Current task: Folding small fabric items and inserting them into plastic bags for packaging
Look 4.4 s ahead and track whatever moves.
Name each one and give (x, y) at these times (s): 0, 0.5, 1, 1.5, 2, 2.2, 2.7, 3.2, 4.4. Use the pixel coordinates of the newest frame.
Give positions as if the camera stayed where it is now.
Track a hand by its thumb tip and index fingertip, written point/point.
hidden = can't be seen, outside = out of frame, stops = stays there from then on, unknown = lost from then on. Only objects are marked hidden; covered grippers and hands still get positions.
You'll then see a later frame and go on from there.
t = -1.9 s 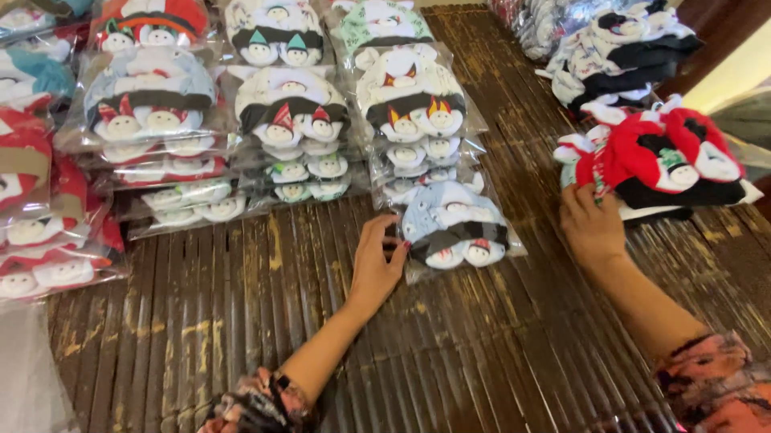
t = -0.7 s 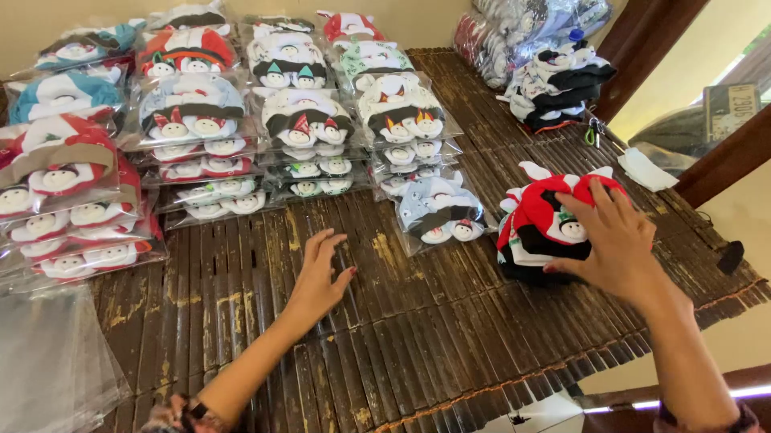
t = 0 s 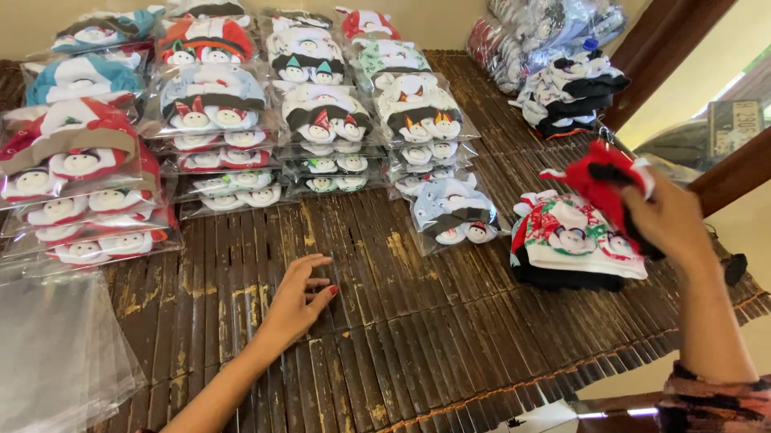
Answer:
red baby hat with white ears and black brim: (608, 192) (398, 209) (360, 296) (360, 286) (359, 277) (357, 279) (361, 285) (347, 269) (355, 264)
red bootie with snowman face: (602, 183) (479, 243) (344, 309) (343, 304) (344, 299) (347, 299) (389, 250) (374, 277) (355, 313)
red bootie with snowman face: hidden hidden (381, 284) (410, 270) (428, 255) stops
left hand: (331, 292)/(331, 261) (306, 266)/(332, 270) (326, 299)/(321, 256) (320, 280)/(319, 264) (333, 281)/(332, 267) (336, 281)/(336, 265) (362, 344)/(351, 304) (341, 301)/(341, 297) (320, 308)/(321, 281)
right hand: (631, 197)/(634, 176) (426, 220)/(426, 193) (406, 258)/(411, 263) (430, 259)/(421, 230) (396, 261)/(394, 247) (390, 277)/(377, 268) (408, 258)/(403, 240) (396, 273)/(379, 260) (366, 316)/(364, 289)

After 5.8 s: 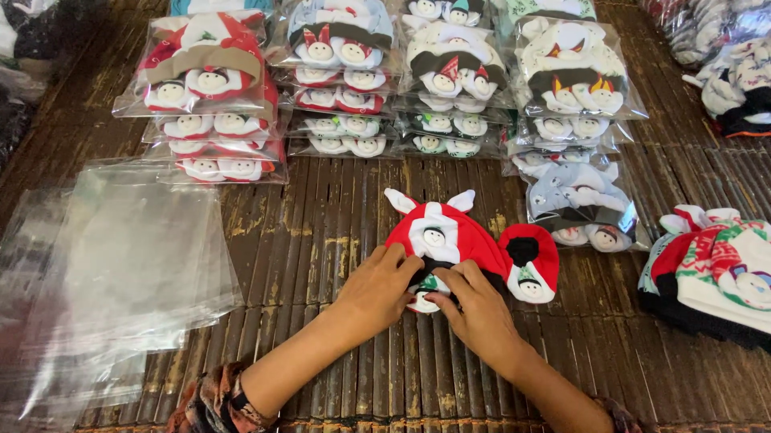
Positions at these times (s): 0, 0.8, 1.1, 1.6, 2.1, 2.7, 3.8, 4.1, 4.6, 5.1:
red bootie with snowman face: (426, 295) (421, 294) (425, 294) (424, 293) (431, 294) (423, 289) hidden hidden (431, 282) (430, 278)
red bootie with snowman face: (529, 262) (529, 262) (529, 262) (529, 262) (525, 257) (527, 269) (461, 283) (461, 283) (472, 290) (454, 285)
left hand: (406, 294)/(416, 264) (402, 293)/(418, 267) (400, 296)/(414, 282) (394, 294)/(404, 292) (428, 287)/(431, 281) (453, 259)/(450, 258) (468, 263)/(467, 260) (459, 266)/(464, 260) (416, 287)/(424, 279) (418, 282)/(418, 283)
right hand: (432, 298)/(436, 273) (435, 286)/(430, 286) (444, 287)/(439, 289) (471, 269)/(456, 261) (526, 303)/(514, 261) (540, 303)/(546, 272) (470, 299)/(463, 271) (463, 315)/(467, 271) (478, 275)/(472, 257) (442, 264)/(442, 253)

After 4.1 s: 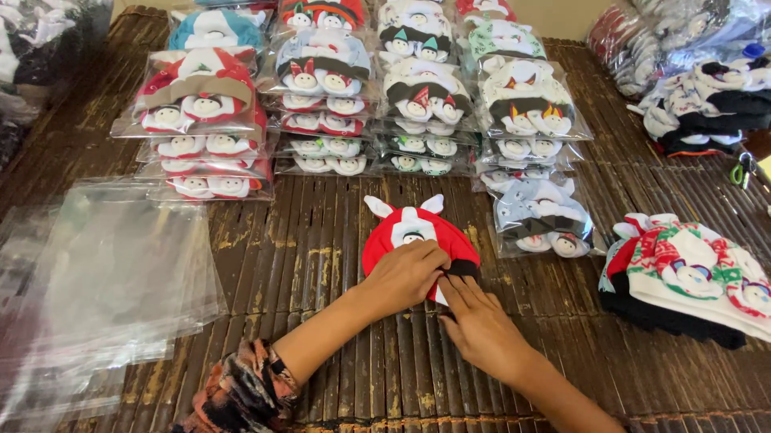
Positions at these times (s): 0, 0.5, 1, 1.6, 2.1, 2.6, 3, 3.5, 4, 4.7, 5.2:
left hand: (438, 272)/(442, 266) (399, 294)/(405, 285) (400, 288)/(400, 289) (391, 307)/(399, 300) (390, 293)/(392, 275) (389, 303)/(391, 280) (390, 297)/(387, 286) (390, 288)/(384, 284) (426, 284)/(433, 269) (425, 278)/(429, 263) (426, 277)/(436, 261)
right hand: (444, 321)/(446, 280) (455, 281)/(450, 264) (422, 272)/(422, 262) (422, 277)/(421, 268) (409, 283)/(412, 276) (412, 292)/(414, 290) (426, 269)/(418, 267) (476, 292)/(472, 290) (447, 315)/(458, 287) (455, 293)/(462, 285) (454, 290)/(454, 279)

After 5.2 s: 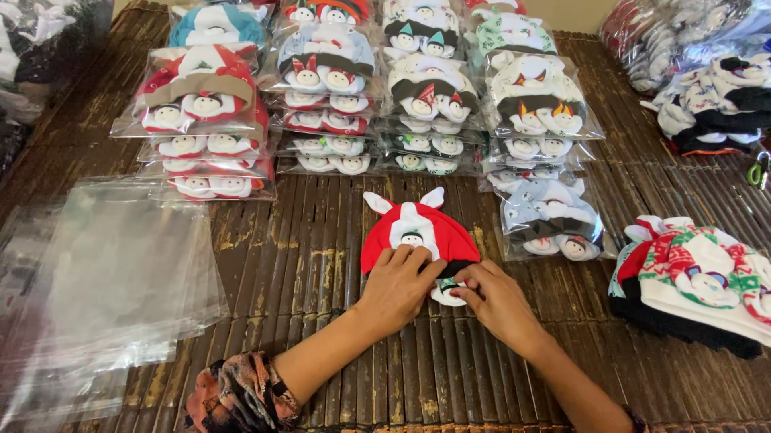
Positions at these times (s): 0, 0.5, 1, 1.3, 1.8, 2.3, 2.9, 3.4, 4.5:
left hand: (430, 279)/(441, 263) (430, 280)/(441, 265) (426, 279)/(427, 284) (422, 281)/(423, 283) (367, 247)/(372, 243) (374, 297)/(390, 275) (370, 295)/(386, 272) (369, 297)/(386, 273) (164, 293)/(139, 279)
right hand: (460, 292)/(459, 280) (456, 291)/(454, 279) (465, 285)/(462, 278) (458, 278)/(458, 272) (457, 281)/(449, 271) (412, 286)/(410, 286) (404, 301)/(408, 290) (406, 314)/(414, 305) (471, 256)/(466, 248)

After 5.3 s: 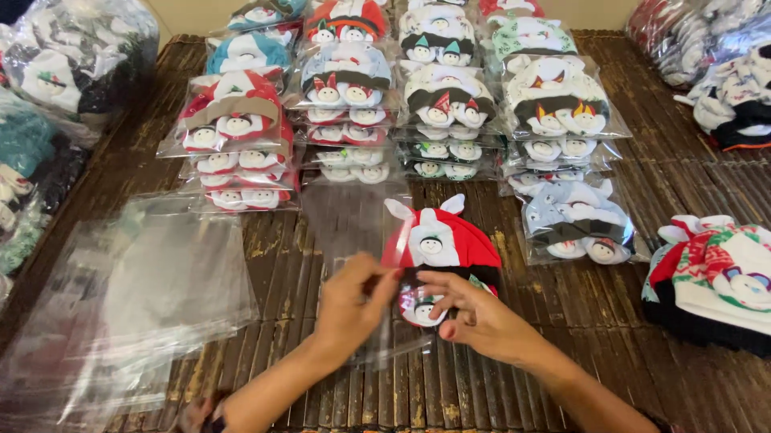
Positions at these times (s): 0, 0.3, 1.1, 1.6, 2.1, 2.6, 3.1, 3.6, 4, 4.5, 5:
red baby hat with white ears and black brim: (438, 248) (438, 248) (438, 251) (495, 294) (544, 321) (465, 320) (460, 320) (463, 315) (464, 319) (456, 314) (466, 315)
red bootie with snowman face: (423, 307) (423, 307) (425, 308) (484, 358) (547, 393) (474, 389) (473, 389) (475, 386) (474, 391) (474, 382) (474, 385)
red bootie with snowman face: (477, 292) (477, 294) (476, 297) (546, 342) (610, 382) (520, 365) (523, 354) (527, 341) (530, 347) (524, 349) (517, 351)
clear plastic bag: (361, 265) (407, 250) (391, 216) (397, 223) (412, 236) (409, 229) (403, 224) (391, 229) (394, 226) (392, 231) (406, 243)
left hand: (394, 278)/(391, 278) (466, 323)/(437, 252) (387, 237)/(396, 240) (403, 275)/(413, 256) (419, 280)/(434, 269) (427, 274)/(435, 272) (427, 269)/(441, 255) (449, 284)/(458, 262) (438, 276)/(445, 256) (450, 305)/(465, 283) (454, 303)/(454, 261)
right hand: (439, 333)/(421, 280) (470, 280)/(463, 279) (460, 260)/(479, 258) (535, 293)/(542, 263) (587, 327)/(581, 278) (500, 318)/(494, 274) (446, 334)/(433, 296) (421, 317)/(418, 281) (442, 326)/(446, 296) (440, 303)/(448, 252) (525, 303)/(525, 284)

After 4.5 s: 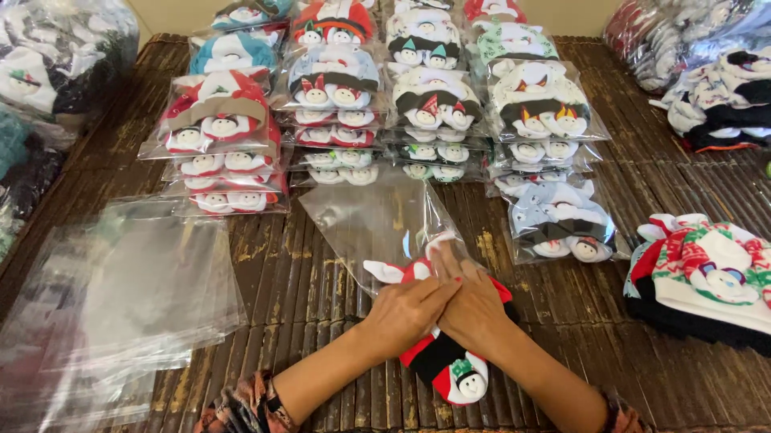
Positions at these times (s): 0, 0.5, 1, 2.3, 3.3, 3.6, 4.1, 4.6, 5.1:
red baby hat with white ears and black brim: (446, 313) (457, 314) (454, 312) (443, 284) (440, 276) (435, 269) (434, 256) (436, 287) (434, 272)
red bootie with snowman face: (463, 380) (464, 382) (460, 385) (442, 360) (431, 338) (429, 328) (425, 316) (422, 351) hidden
red bootie with snowman face: (510, 346) (503, 348) (499, 347) (478, 333) (472, 322) (468, 316) (462, 305) (462, 343) (462, 326)
clear plastic bag: (383, 231) (399, 244) (394, 243) (425, 245) (430, 247) (425, 245) (427, 248) (427, 266) (423, 258)
left hand: (439, 304)/(454, 283) (443, 302)/(443, 261) (440, 314)/(438, 276) (443, 320)/(446, 276) (433, 367)/(423, 288) (406, 330)/(409, 295) (394, 312)/(395, 266) (392, 333)/(391, 312) (439, 337)/(454, 296)
right hand: (429, 302)/(437, 252) (511, 301)/(511, 282) (492, 309)/(490, 303) (486, 299)/(480, 292) (496, 320)/(487, 273) (493, 310)/(479, 277) (483, 306)/(469, 266) (487, 337)/(493, 316) (508, 330)/(496, 303)

